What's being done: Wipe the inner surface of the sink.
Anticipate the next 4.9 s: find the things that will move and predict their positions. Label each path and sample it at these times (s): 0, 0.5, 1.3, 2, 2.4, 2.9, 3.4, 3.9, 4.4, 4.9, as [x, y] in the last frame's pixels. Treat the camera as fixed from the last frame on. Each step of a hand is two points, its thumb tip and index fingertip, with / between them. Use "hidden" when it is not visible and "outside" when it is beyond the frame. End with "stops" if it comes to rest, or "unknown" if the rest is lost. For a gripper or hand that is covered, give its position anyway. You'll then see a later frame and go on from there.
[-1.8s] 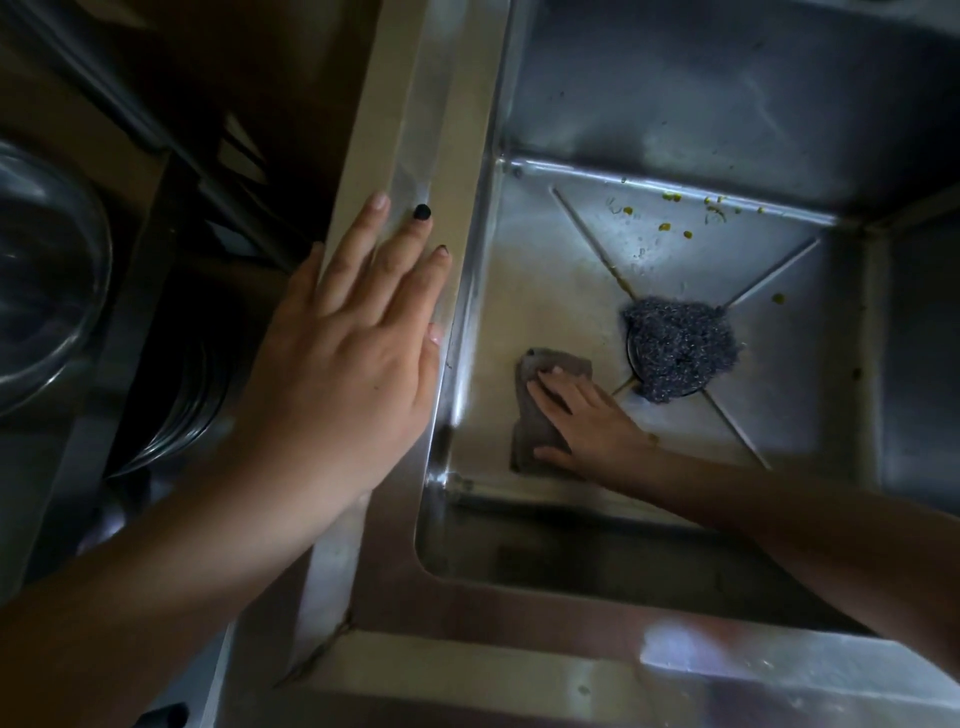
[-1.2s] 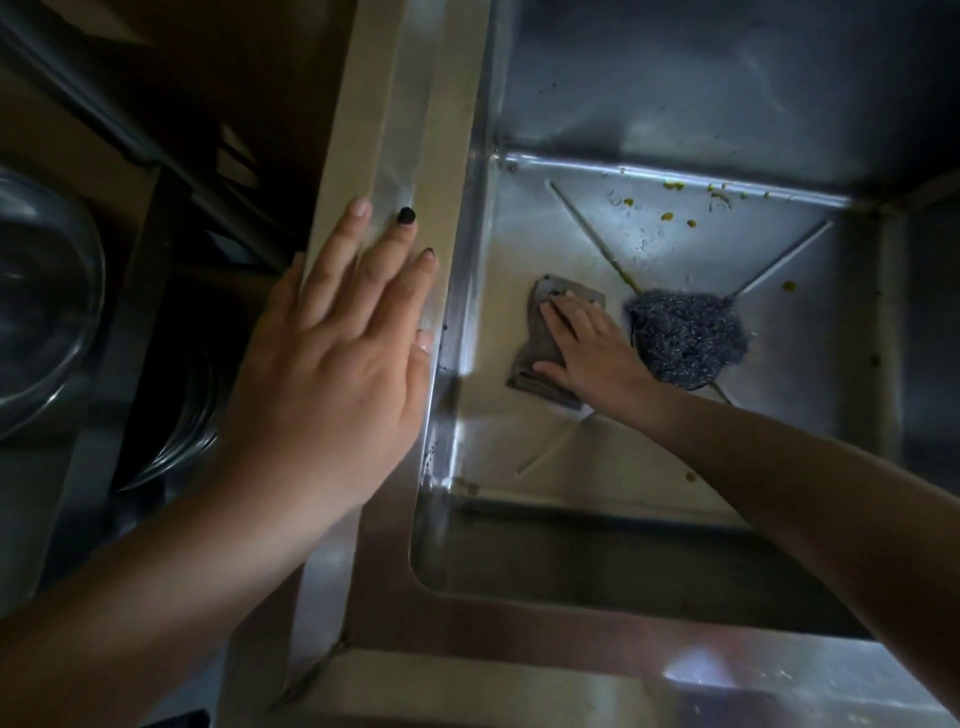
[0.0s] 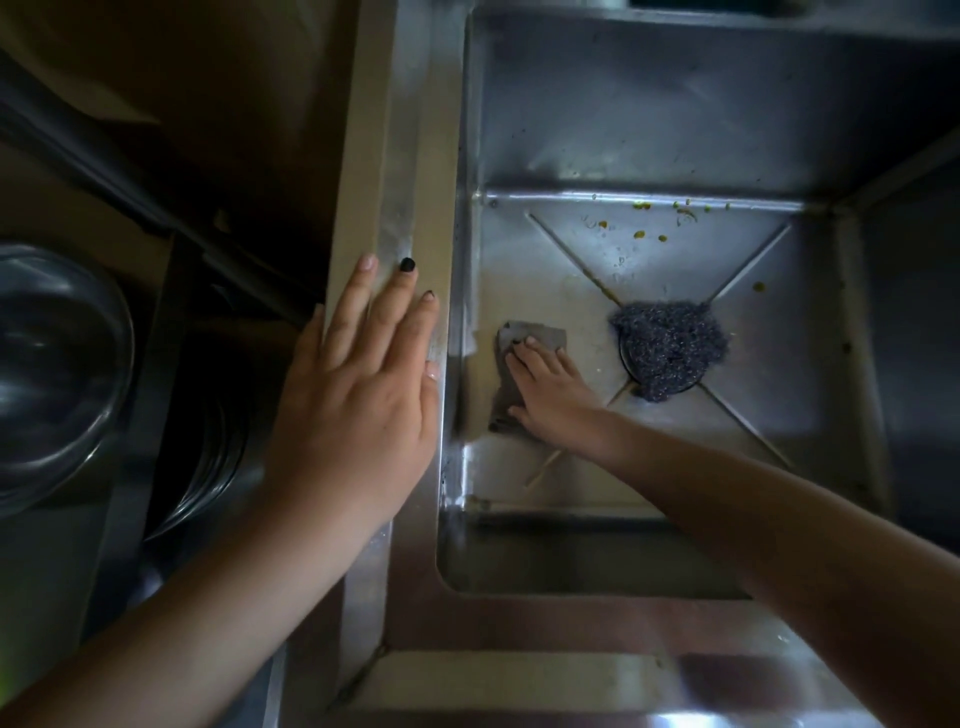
gray cleaning cloth: [525, 375] [525, 377] [520, 362] [594, 393] [611, 353] [567, 242] [486, 167] [467, 130] [465, 117] [460, 192]
left hand: [426, 355]/[420, 292] [425, 354]/[422, 290] [423, 352]/[421, 294] [433, 360]/[416, 268] [388, 262]/[382, 221] [381, 100]/[400, 110] [431, 53]/outside [442, 52]/outside stops
right hand: [507, 401]/[509, 341] [519, 402]/[507, 344] [515, 375]/[527, 336] [582, 362]/[589, 326] [619, 300]/[616, 282] [583, 214]/[582, 187] [489, 126]/[517, 81] [472, 90]/[477, 55] [465, 88]/[484, 32] [466, 159]/[474, 130]

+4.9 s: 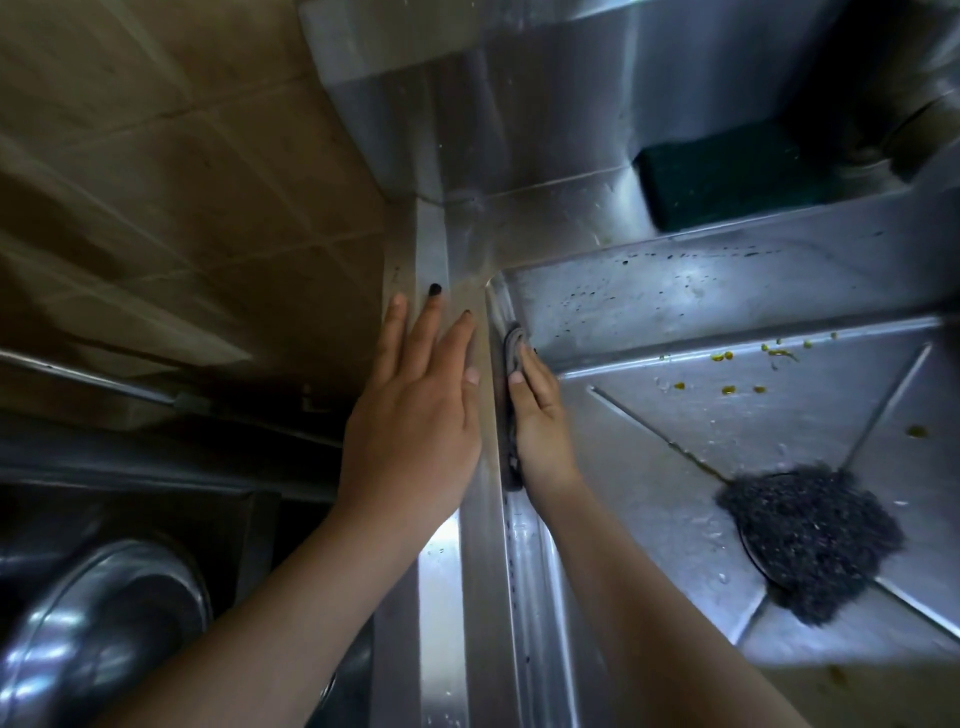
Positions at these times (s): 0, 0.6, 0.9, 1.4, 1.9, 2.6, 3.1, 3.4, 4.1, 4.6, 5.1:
gray cleaning cloth: [511, 408] [524, 434] [509, 437] [500, 387] [522, 433] [527, 458] [549, 473] [556, 529] [512, 514] [533, 520] [515, 560]
left hand: [467, 347]/[468, 288] [469, 352]/[468, 289] [470, 353]/[468, 288] [472, 349]/[465, 288] [470, 357]/[465, 295] [467, 351]/[464, 296] [444, 366]/[469, 350] [469, 461]/[484, 402] [485, 497]/[476, 414] stops
right hand: [512, 377]/[515, 342] [524, 407]/[520, 372] [510, 392]/[510, 352] [502, 351]/[508, 303] [521, 414]/[520, 382] [529, 421]/[528, 397] [556, 426]/[538, 391] [557, 478]/[550, 428] [510, 482]/[515, 430] [533, 503]/[532, 460] [513, 516]/[517, 457]

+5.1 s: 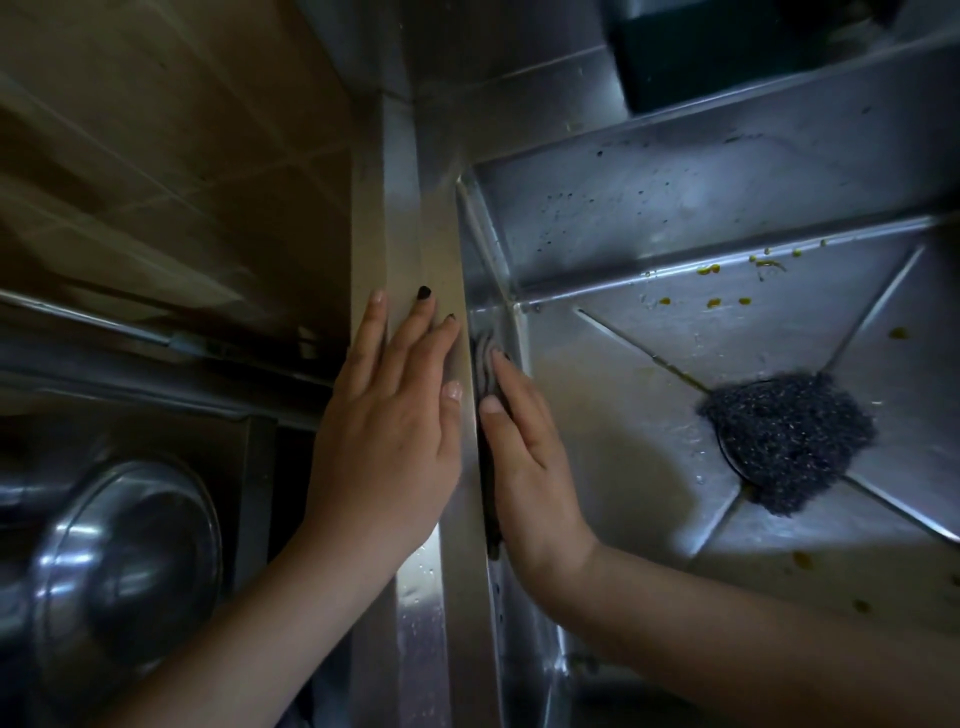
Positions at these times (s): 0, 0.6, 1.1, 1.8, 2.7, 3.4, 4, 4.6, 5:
gray cleaning cloth: [486, 438] [509, 389] [505, 481] [507, 397] [550, 478] [555, 664] [525, 687] [542, 587] [551, 588]
left hand: [452, 373]/[443, 310] [446, 374]/[441, 310] [450, 374]/[444, 310] [448, 372]/[441, 308] [465, 382]/[456, 303] [467, 651]/[454, 528] [472, 630]/[463, 526] stops
right hand: [484, 400]/[487, 343] [507, 361]/[504, 340] [502, 445]/[502, 397] [501, 372]/[504, 342] [541, 430]/[519, 403] [526, 606]/[521, 558] [500, 695]/[498, 551] [530, 593]/[524, 513] [538, 599]/[535, 518]

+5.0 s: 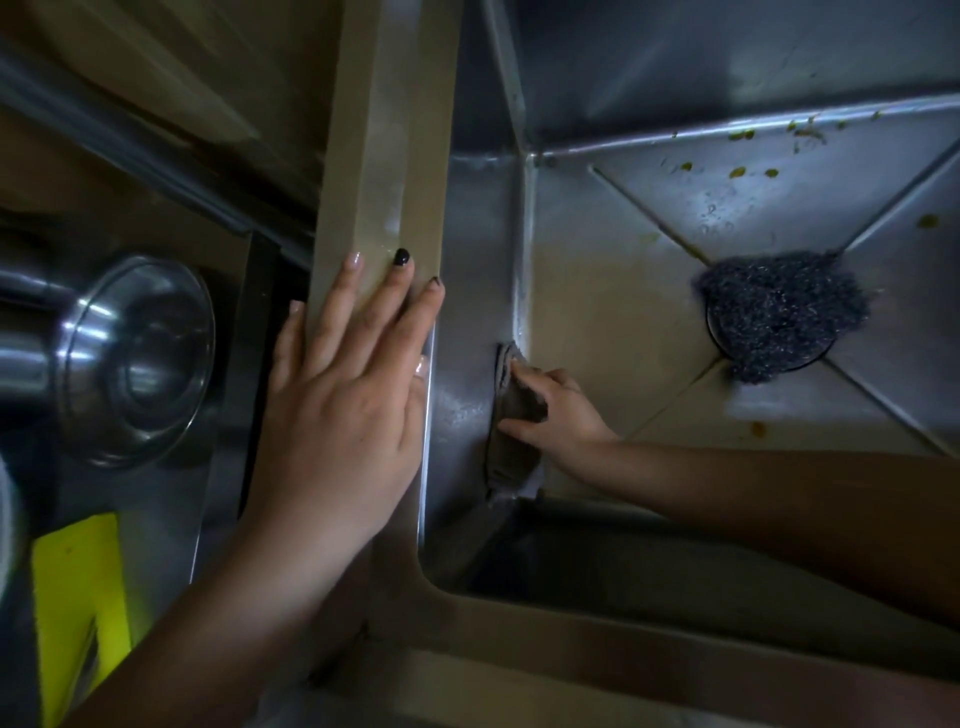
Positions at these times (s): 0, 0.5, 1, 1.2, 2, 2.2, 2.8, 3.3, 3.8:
gray cleaning cloth: [513, 420] [466, 457] [494, 411] [514, 409] [500, 417] [548, 382] [534, 393] [540, 380] [546, 436]
right hand: [499, 424]/[510, 361] [435, 473]/[452, 357] [475, 432]/[481, 350] [498, 426]/[508, 355] [483, 424]/[484, 358] [534, 378]/[542, 321] [525, 400]/[530, 349] [535, 379]/[539, 331] [543, 455]/[544, 392]

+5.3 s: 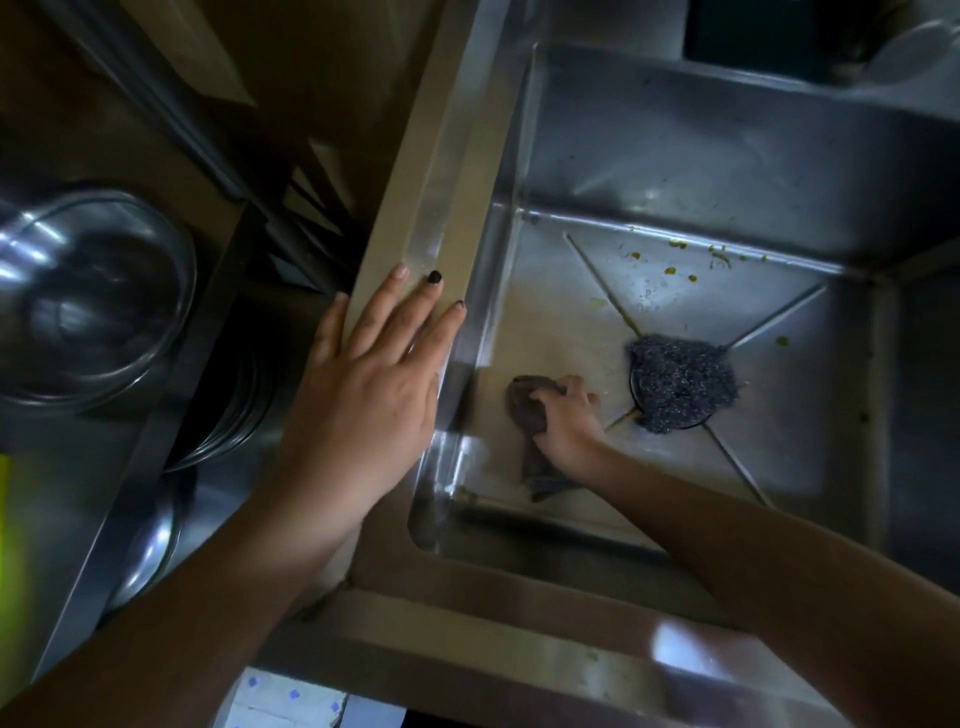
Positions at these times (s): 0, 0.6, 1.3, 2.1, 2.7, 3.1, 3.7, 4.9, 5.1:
gray cleaning cloth: [535, 431] [617, 421] [615, 363] [580, 328] [604, 272] [543, 340] [573, 358] stops
left hand: [432, 357]/[449, 304] [440, 353]/[451, 296] [545, 246]/[538, 174] [560, 190]/[537, 145] [547, 196]/[531, 143] [543, 193]/[532, 144] [544, 184]/[544, 137] [543, 182]/[546, 129] [535, 183]/[545, 125]
right hand: [547, 427]/[532, 394] [614, 397]/[623, 357] [612, 358]/[611, 325] [564, 323]/[577, 301] [588, 264]/[599, 242] [526, 335]/[530, 303] [550, 361]/[568, 324] [559, 365]/[552, 352] [565, 358]/[556, 334]

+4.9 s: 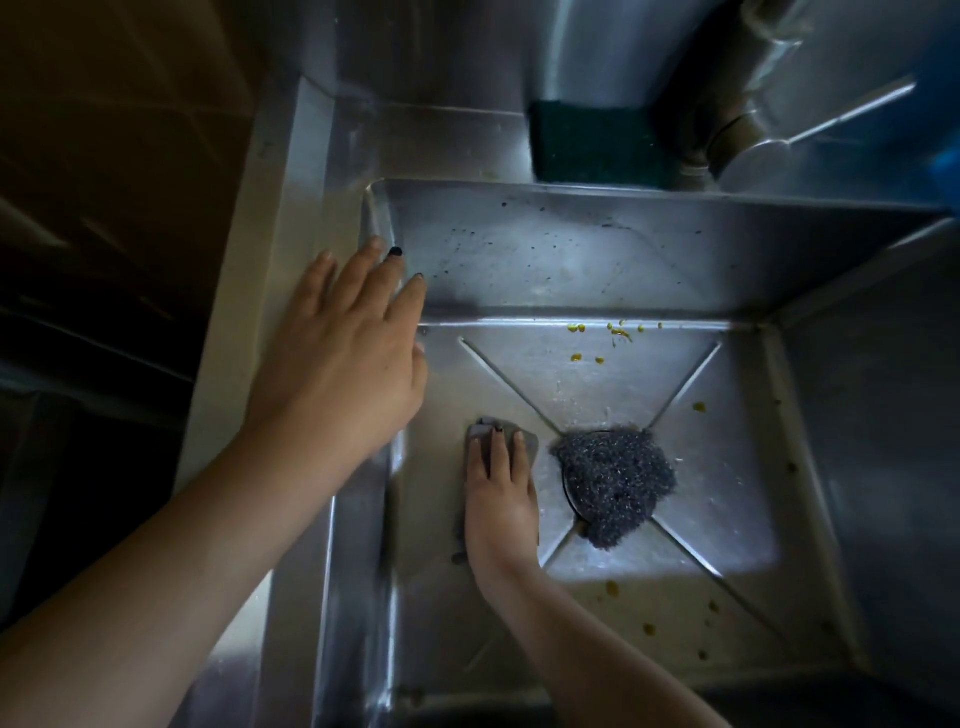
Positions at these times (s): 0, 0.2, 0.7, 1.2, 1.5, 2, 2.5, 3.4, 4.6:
gray cleaning cloth: [495, 480] [493, 485] [594, 404] [557, 375] [543, 376] [596, 365] [562, 379] [617, 377] [647, 396]
left hand: [411, 338]/[404, 271] [402, 337]/[401, 268] [517, 330]/[490, 284] [525, 388]/[504, 356] [524, 402]/[502, 380] [543, 407]/[517, 363] stops
right hand: [485, 494]/[474, 472] [490, 485]/[474, 455] [592, 391]/[586, 353] [553, 374]/[550, 349] [530, 383]/[519, 359] [588, 367]/[583, 343] [550, 388]/[543, 362] [605, 384]/[599, 355] [638, 404]/[629, 376]

